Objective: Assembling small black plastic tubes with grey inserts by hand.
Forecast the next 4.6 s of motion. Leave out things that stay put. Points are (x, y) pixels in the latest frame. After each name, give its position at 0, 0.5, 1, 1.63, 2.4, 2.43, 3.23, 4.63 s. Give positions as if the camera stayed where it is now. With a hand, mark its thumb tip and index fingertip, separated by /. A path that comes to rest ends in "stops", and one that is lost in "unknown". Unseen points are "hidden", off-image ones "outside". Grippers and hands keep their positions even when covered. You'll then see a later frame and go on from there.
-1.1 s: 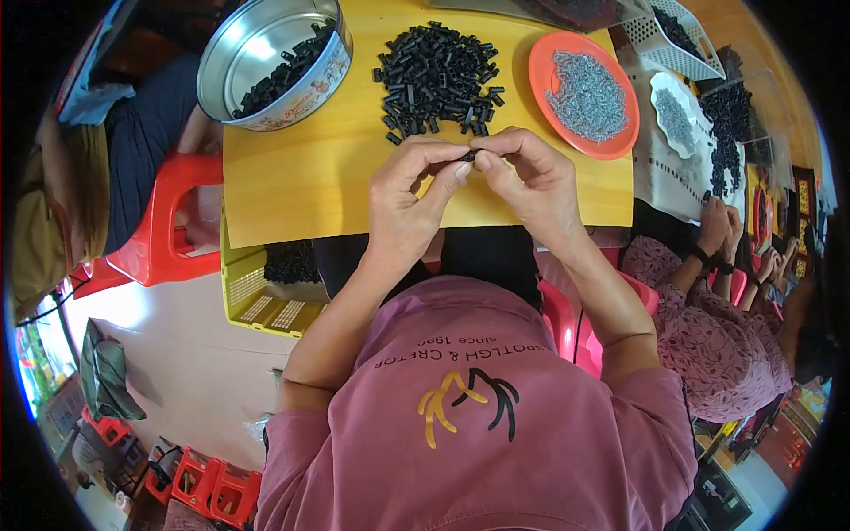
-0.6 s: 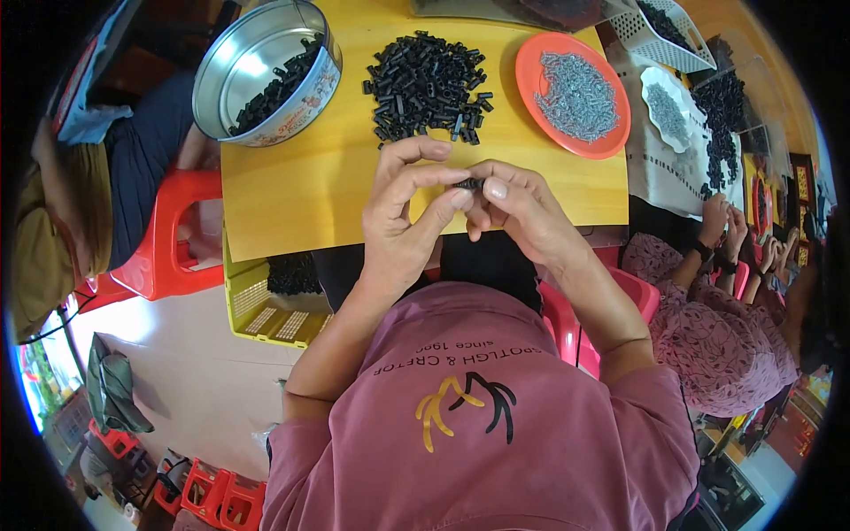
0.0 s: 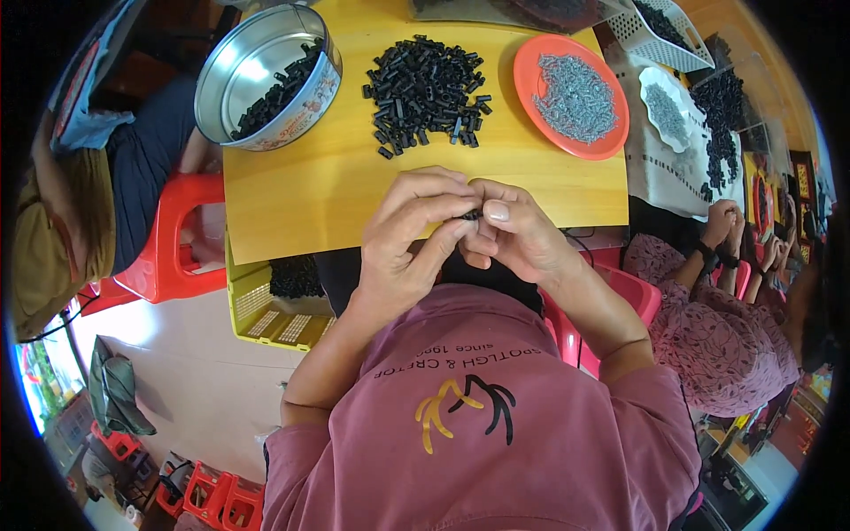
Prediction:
small black plastic tube: (470, 214) (459, 246) (455, 218) (467, 214) (479, 242) (478, 245) (390, 254) (461, 172)
left hand: (465, 222)/(472, 202) (457, 251)/(461, 238) (448, 229)/(451, 213) (459, 223)/(462, 211) (471, 244)/(477, 227) (471, 249)/(477, 232) (379, 265)/(374, 250) (463, 180)/(462, 167)
right hand: (484, 206)/(453, 207) (469, 228)/(445, 234) (494, 181)/(455, 226) (472, 207)/(478, 214) (501, 215)/(460, 240) (500, 221)/(456, 244) (422, 243)/(407, 251) (478, 179)/(479, 163)

